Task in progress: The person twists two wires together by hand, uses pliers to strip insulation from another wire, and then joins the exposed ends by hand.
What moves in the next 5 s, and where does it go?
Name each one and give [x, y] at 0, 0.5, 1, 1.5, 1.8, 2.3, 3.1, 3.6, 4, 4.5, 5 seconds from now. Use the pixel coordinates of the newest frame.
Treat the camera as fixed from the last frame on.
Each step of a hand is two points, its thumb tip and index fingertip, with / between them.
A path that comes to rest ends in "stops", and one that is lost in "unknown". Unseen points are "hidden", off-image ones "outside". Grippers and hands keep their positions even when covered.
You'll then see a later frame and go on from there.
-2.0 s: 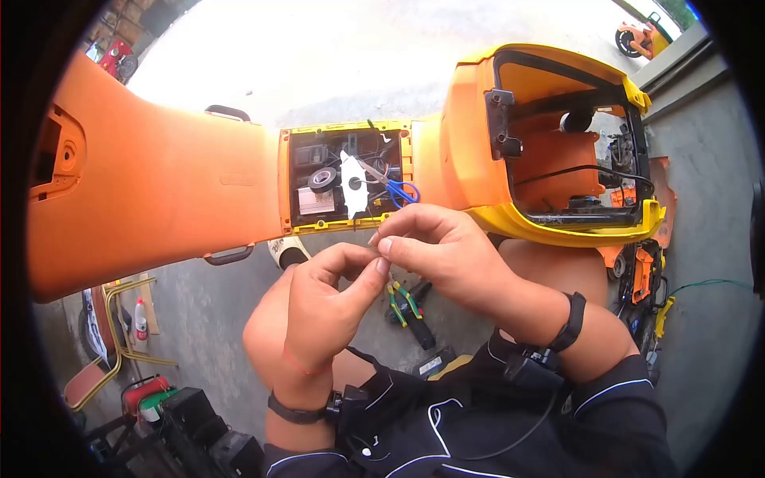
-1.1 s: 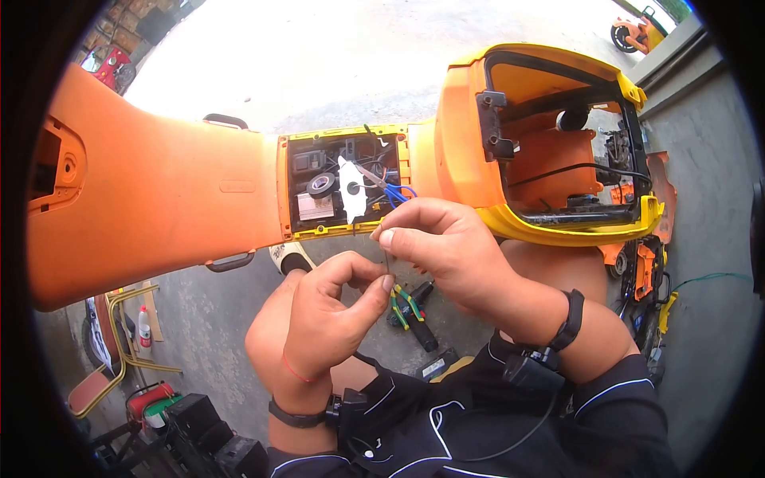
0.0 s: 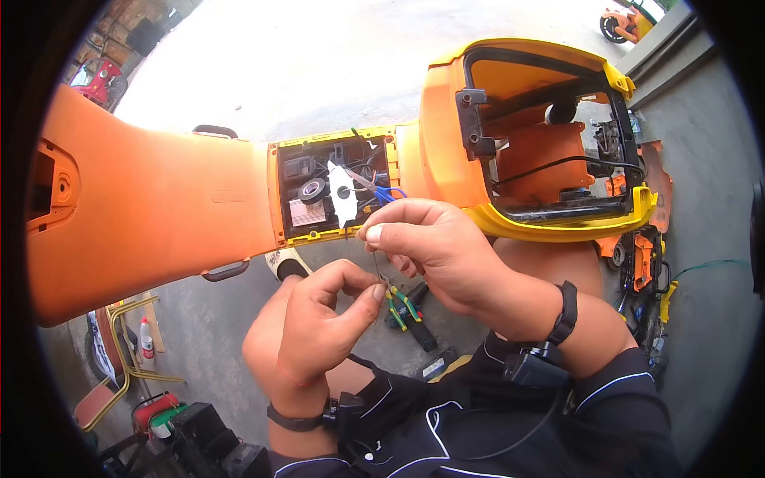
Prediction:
thin bare copper wire strands: [378, 265] [343, 237] [343, 249] [347, 248] [353, 251] [351, 253] [349, 235] [345, 238] [334, 239] [344, 227] [350, 205]
left hand: [382, 294]/[379, 294] [334, 254]/[337, 246] [337, 253]/[342, 243] [342, 252]/[341, 245] [345, 254]/[344, 245] [344, 257]/[344, 249] [340, 236]/[342, 231] [338, 238]/[337, 227] [325, 237]/[325, 230] [333, 227]/[336, 224] [340, 206]/[340, 203]
right hand: [374, 232]/[364, 230] [364, 231]/[364, 215] [346, 265]/[352, 256] [351, 254]/[355, 256] [352, 259]/[354, 261] [353, 261]/[357, 264] [348, 241]/[352, 246] [340, 247]/[344, 250] [329, 241]/[340, 251] [345, 229]/[352, 238] [352, 206]/[354, 216]

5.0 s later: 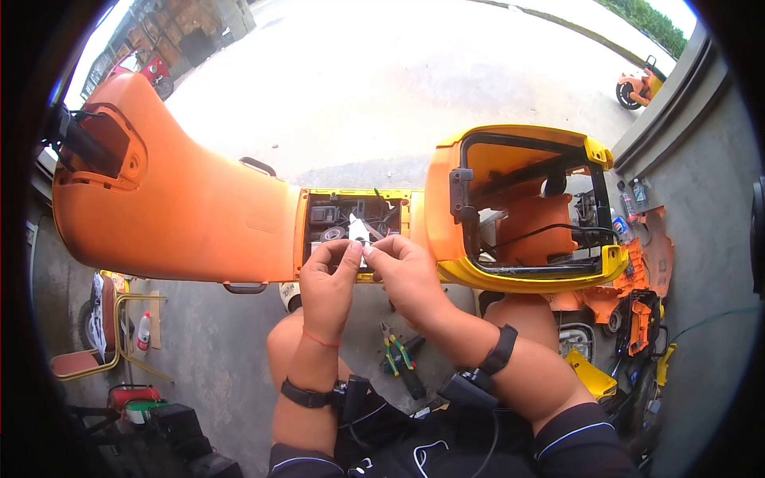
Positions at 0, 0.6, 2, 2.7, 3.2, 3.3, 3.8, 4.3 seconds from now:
thin bare copper wire strands: [363, 247] [354, 259] [349, 266] [352, 266] [353, 265] [353, 265] [354, 265] [359, 263]
left hand: [356, 246]/[356, 245] [334, 249]/[338, 233] [335, 257]/[342, 252] [340, 257]/[348, 251] [343, 258]/[349, 252] [343, 258]/[349, 251] [349, 261]/[353, 253] [355, 262]/[358, 253]
right hand: [365, 248]/[365, 256] [361, 266]/[365, 273] [356, 267]/[361, 274] [356, 269]/[362, 277] [357, 268]/[361, 275] [357, 268]/[361, 276] [357, 266]/[360, 272] [359, 265]/[362, 268]

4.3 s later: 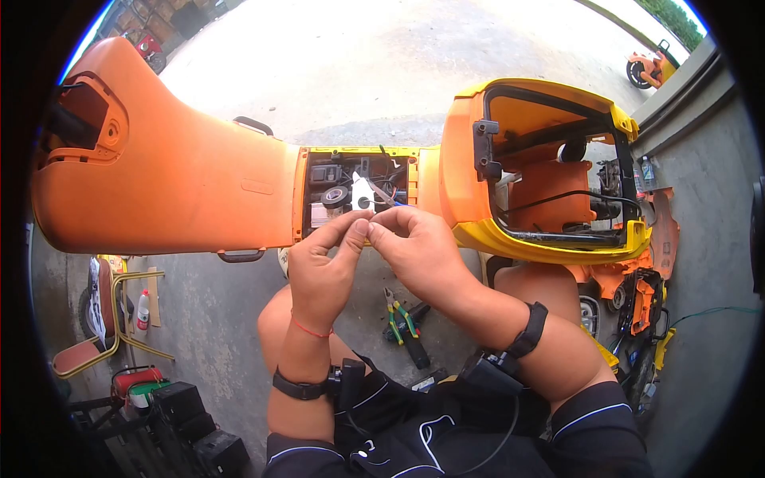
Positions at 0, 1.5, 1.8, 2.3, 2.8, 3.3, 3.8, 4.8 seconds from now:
thin bare copper wire strands: [368, 225] [361, 217] [355, 225] [357, 228] [360, 229] [355, 238] [350, 243] [340, 248]
left hand: [365, 223]/[367, 213] [345, 238]/[360, 196] [338, 222]/[350, 204] [344, 221]/[356, 207] [355, 228]/[358, 220] [339, 235]/[350, 225] [334, 243]/[340, 238] [320, 255]/[326, 256]
right hand: [369, 226]/[370, 230] [363, 217]/[360, 214] [358, 229]/[354, 226] [358, 234]/[357, 230] [366, 238]/[364, 230] [362, 244]/[358, 235] [354, 253]/[351, 256] [350, 263]/[346, 271]

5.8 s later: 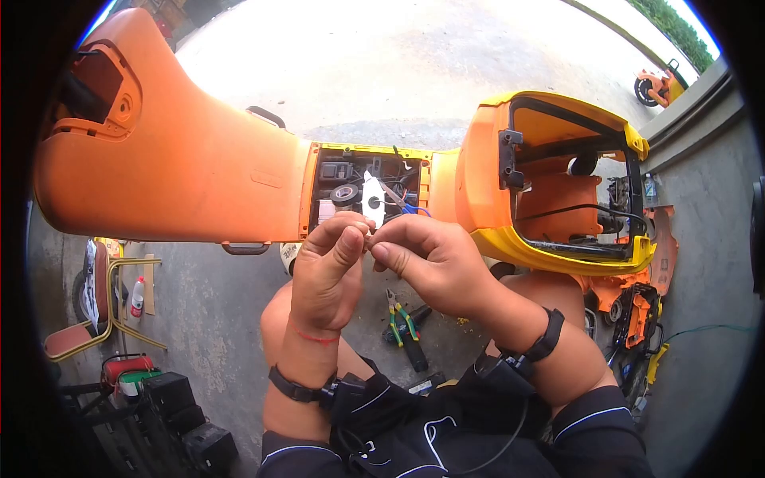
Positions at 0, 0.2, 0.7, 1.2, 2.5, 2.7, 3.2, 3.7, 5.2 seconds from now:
thin bare copper wire strands: [367, 240] [366, 240] [370, 238] [374, 234] [376, 232] [373, 232] [380, 264] [386, 248] [371, 272]
left hand: [349, 237]/[358, 226] [348, 234]/[358, 226] [356, 235]/[357, 234] [352, 232]/[354, 230] [363, 231]/[365, 230] [361, 231]/[363, 232] [362, 260]/[368, 262] [374, 245]/[374, 244] [359, 270]/[359, 276]
right hand: [375, 253]/[372, 248] [376, 254]/[375, 245] [381, 240]/[378, 245] [390, 243]/[395, 236] [393, 245]/[392, 228] [391, 245]/[394, 239] [388, 258]/[382, 279] [389, 263]/[384, 248] [386, 271]/[382, 284]

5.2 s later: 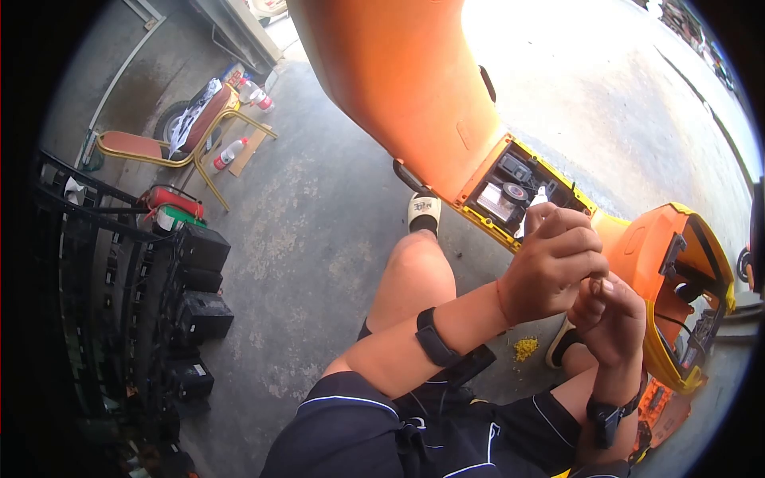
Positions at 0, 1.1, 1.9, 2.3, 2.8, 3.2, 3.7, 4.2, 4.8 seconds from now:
thin bare copper wire strands: [600, 277] [606, 262] [591, 297] [593, 297] [591, 303] [589, 293] [589, 299] [590, 296] [579, 300]
left hand: [590, 270]/[597, 275] [590, 253]/[596, 250] [585, 301]/[579, 305] [584, 302]/[589, 293] [572, 299]/[591, 297] [577, 304]/[585, 286] [574, 304]/[574, 298] [575, 295]/[592, 283] [565, 301]/[562, 298]
right hand: [608, 283]/[598, 290] [608, 276]/[606, 277] [603, 310]/[606, 300] [597, 303]/[600, 300] [600, 303]/[591, 312] [598, 301]/[595, 303] [600, 306]/[607, 305] [599, 299]/[591, 305] [594, 313]/[603, 310]

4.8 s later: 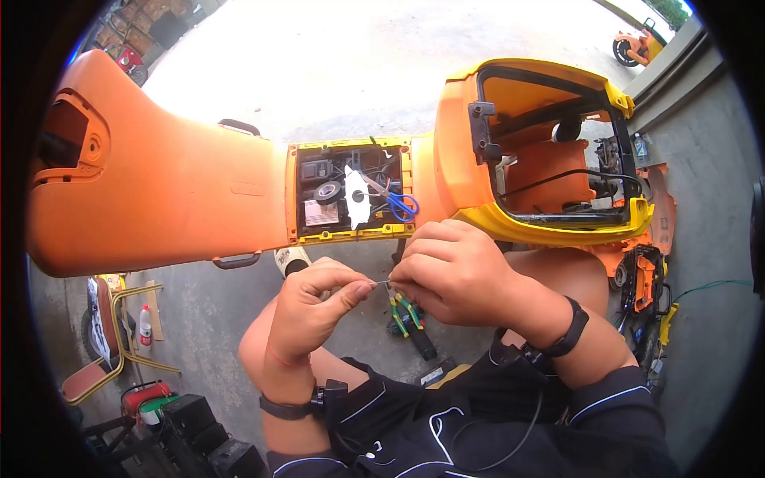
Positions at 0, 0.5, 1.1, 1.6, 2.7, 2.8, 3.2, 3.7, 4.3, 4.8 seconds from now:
thin bare copper wire strands: [381, 283] [384, 273] [387, 275] [388, 311] [406, 287] [399, 281] [400, 270] [411, 313] [402, 291] [394, 277]
left hand: [371, 293]/[372, 288] [370, 287]/[364, 278] [370, 291]/[369, 279] [390, 323]/[391, 316] [402, 300]/[394, 293] [392, 290]/[384, 282] [388, 276]/[378, 267] [390, 327]/[406, 319] [385, 299]/[390, 291] [372, 285]/[374, 268]
right hand: [405, 284]/[409, 277] [403, 276]/[409, 268] [409, 289]/[413, 275] [422, 319]/[416, 308] [418, 285]/[424, 277] [411, 280]/[416, 278] [410, 270]/[414, 271] [426, 307]/[423, 297] [421, 297]/[426, 291] [411, 269]/[412, 278]

